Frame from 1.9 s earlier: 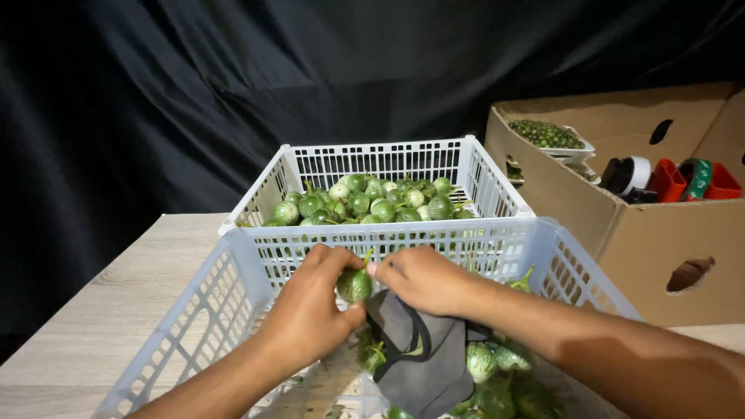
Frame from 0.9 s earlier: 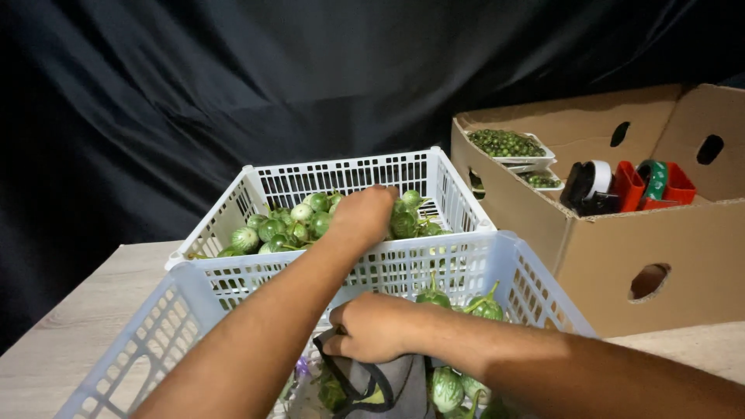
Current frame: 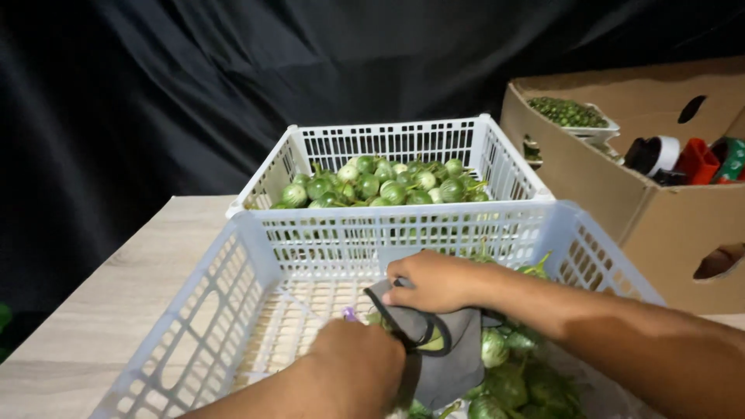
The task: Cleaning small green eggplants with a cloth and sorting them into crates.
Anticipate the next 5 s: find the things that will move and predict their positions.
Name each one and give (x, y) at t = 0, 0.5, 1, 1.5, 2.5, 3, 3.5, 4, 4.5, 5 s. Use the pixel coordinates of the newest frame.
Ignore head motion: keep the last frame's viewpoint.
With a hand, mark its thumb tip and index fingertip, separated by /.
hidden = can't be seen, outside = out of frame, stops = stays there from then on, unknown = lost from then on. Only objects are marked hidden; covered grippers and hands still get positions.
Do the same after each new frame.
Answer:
gray cloth with black trim: (440, 347) (437, 338) (452, 335) (428, 304) (431, 306) (422, 321) (435, 299) (433, 313) (435, 303) (437, 323)
striped green eggplant: hidden hidden (394, 337) (384, 254) (390, 252) (386, 253) (395, 246) (397, 255) (402, 236) (397, 259)
left hand: (388, 376)/(385, 369) (413, 415)/(411, 401) (378, 360)/(400, 325) (385, 264)/(374, 237) (407, 282)/(390, 245) (398, 271)/(377, 250) (407, 275)/(392, 233) (406, 282)/(392, 250) (390, 246)/(384, 223) (410, 290)/(399, 236)
right hand: (384, 301)/(398, 296) (394, 311)/(396, 275) (436, 295)/(459, 283) (414, 209)/(411, 215) (397, 210)/(380, 219) (391, 226)/(374, 232) (408, 199)/(404, 225) (403, 207)/(402, 235) (413, 202)/(398, 206) (402, 212)/(394, 245)

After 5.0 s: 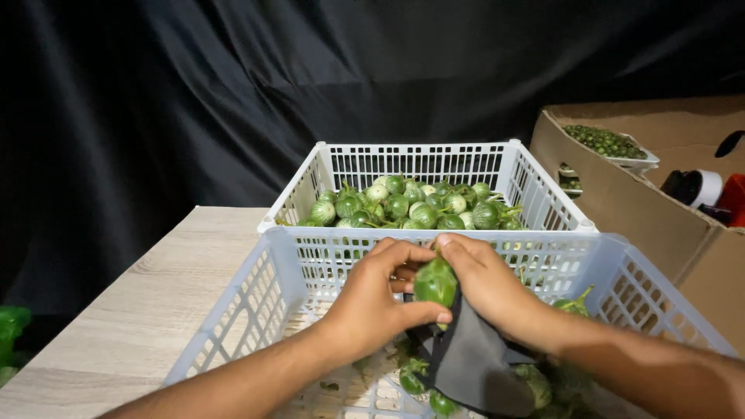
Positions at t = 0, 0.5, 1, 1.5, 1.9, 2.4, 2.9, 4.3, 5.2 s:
gray cloth with black trim: (475, 355) (462, 349) (466, 351) (475, 346) (474, 335) (462, 347) (476, 337) (461, 343) (481, 351)
striped green eggplant: (435, 284) (414, 265) (419, 272) (427, 277) (438, 262) (418, 257) (438, 271) (431, 259) (443, 269)
left hand: (450, 319)/(436, 260) (433, 292)/(414, 255) (432, 298)/(411, 259) (442, 307)/(425, 260) (441, 280)/(429, 239) (429, 274)/(403, 242) (441, 303)/(442, 245) (439, 288)/(423, 242) (450, 306)/(440, 240)
right hand: (439, 236)/(429, 269) (437, 249)/(415, 227) (437, 244)/(416, 243) (437, 239)/(420, 257) (449, 229)/(430, 235) (443, 238)/(420, 230) (447, 221)/(424, 240) (452, 213)/(409, 244) (440, 225)/(422, 256)

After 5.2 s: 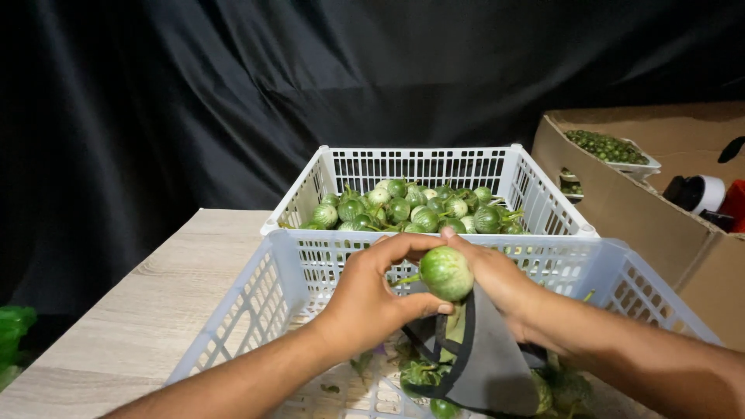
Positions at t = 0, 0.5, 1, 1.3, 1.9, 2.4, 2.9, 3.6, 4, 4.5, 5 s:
gray cloth with black trim: (483, 355) (461, 371) (483, 356) (477, 353) (468, 350) (470, 359) (490, 397) (503, 415) outside outside (501, 404)
striped green eggplant: (446, 272) (419, 277) (450, 302) (444, 256) (419, 251) (390, 236) (355, 219) (470, 169) (501, 194) (487, 199) (486, 223)
left hand: (452, 309)/(443, 244) (438, 307)/(420, 277) (453, 343)/(454, 282) (452, 283)/(447, 236) (433, 259)/(414, 234) (408, 239)/(394, 228) (374, 224)/(351, 207) (479, 188)/(462, 164) (509, 199)/(487, 189) (494, 208)/(484, 198) (390, 362)/(387, 366)
right hand: (443, 229)/(425, 259) (423, 263)/(409, 254) (445, 223)/(426, 268) (469, 209)/(434, 243) (442, 227)/(417, 256) (430, 225)/(413, 257) (399, 343)/(416, 313) (433, 403)/(425, 349) (448, 405)/(452, 362) (460, 391)/(433, 342) (481, 371)/(442, 328)

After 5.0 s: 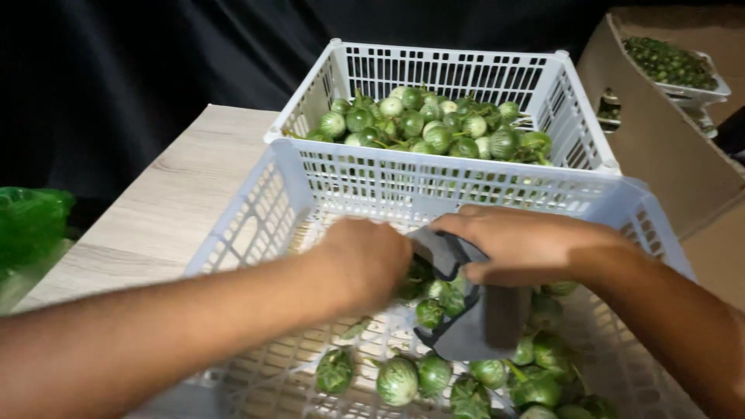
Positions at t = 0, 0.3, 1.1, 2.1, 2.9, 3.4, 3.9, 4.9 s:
gray cloth with black trim: (480, 308) (484, 306) (463, 264) (466, 277) (465, 283) (453, 300) (465, 286) (455, 289)
small green eggplant: hidden hidden (429, 212) (436, 226) (443, 227) (420, 220) (437, 220) (429, 214)
left hand: (388, 265)/(386, 268) (408, 305)/(411, 273) (433, 228)/(432, 196) (436, 247)/(425, 229) (437, 254)/(443, 219) (431, 240)/(417, 220) (436, 239)/(437, 211) (430, 228)/(424, 216)
right hand: (467, 281)/(440, 241) (488, 284)/(473, 247) (452, 184)/(448, 180) (456, 183)/(436, 195) (442, 178)/(424, 209) (426, 199)/(423, 218) (447, 179)/(449, 186) (435, 187)/(458, 175)

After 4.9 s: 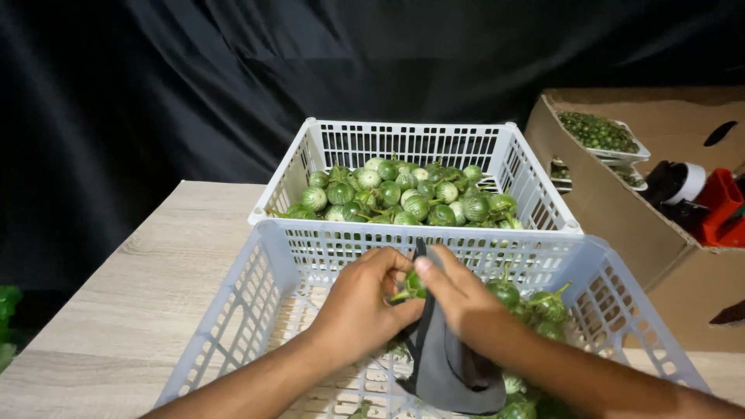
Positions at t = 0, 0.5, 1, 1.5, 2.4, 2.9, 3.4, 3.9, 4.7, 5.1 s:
gray cloth with black trim: (448, 358) (469, 347) (442, 367) (452, 340) (453, 348) (464, 345) (446, 348) (465, 354) (459, 341) (446, 339)
small green eggplant: (414, 285) (445, 299) (408, 281) (427, 278) (426, 283) (447, 289) (421, 262) (431, 292) (416, 264) (362, 219)
left hand: (417, 298)/(410, 287) (444, 330)/(446, 280) (413, 298)/(408, 289) (420, 302)/(434, 253) (430, 308)/(429, 265) (448, 317)/(447, 271) (419, 283)/(415, 251) (427, 312)/(428, 278) (417, 279)/(396, 268) (364, 225)/(356, 227)
right hand: (417, 259)/(435, 241) (429, 245)/(427, 274) (412, 272)/(403, 266) (436, 234)/(418, 262) (430, 238)/(432, 270) (421, 246)/(413, 271) (435, 232)/(409, 286) (428, 241)/(428, 302) (435, 230)/(461, 265) (414, 262)/(445, 296)

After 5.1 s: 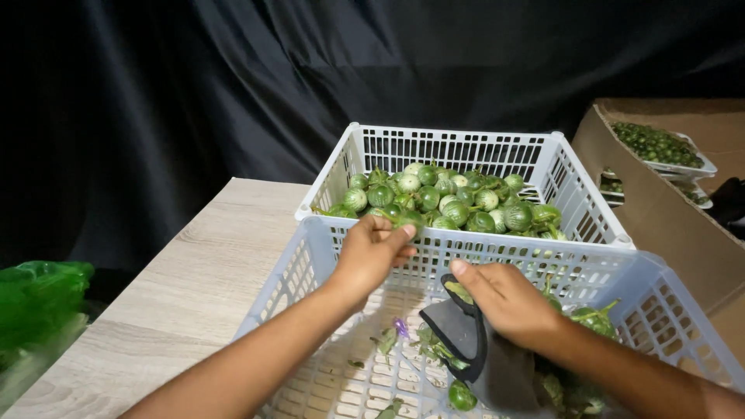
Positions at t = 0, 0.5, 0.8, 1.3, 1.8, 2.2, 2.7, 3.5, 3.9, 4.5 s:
gray cloth with black trim: (487, 349) (479, 353) (482, 352) (481, 349) (500, 345) (497, 343) (505, 335) (501, 370) (506, 371) (512, 373)
small green eggplant: (407, 223) (362, 187) (354, 180) (357, 180) hidden hidden hidden hidden hidden hidden
small green eggplant: (462, 395) (462, 395) (462, 395) (462, 395) (462, 392) (462, 389) (454, 292) (465, 295) (473, 300) (485, 310)
left hand: (410, 230)/(401, 231) (372, 191)/(359, 184) (360, 182)/(349, 184) (363, 179)/(354, 166) (456, 416)/(456, 403) (461, 411)/(441, 386) (457, 312)/(439, 294) (476, 320)/(455, 297) (473, 318)/(471, 303) (485, 333)/(487, 293)
right hand: (457, 269)/(487, 306) (433, 298)/(444, 263) (433, 303)/(445, 263) (437, 293)/(443, 265) (475, 261)/(475, 276) (490, 246)/(475, 225) (507, 232)/(494, 227) (469, 258)/(470, 279) (467, 252)/(452, 290) (463, 254)/(453, 291)

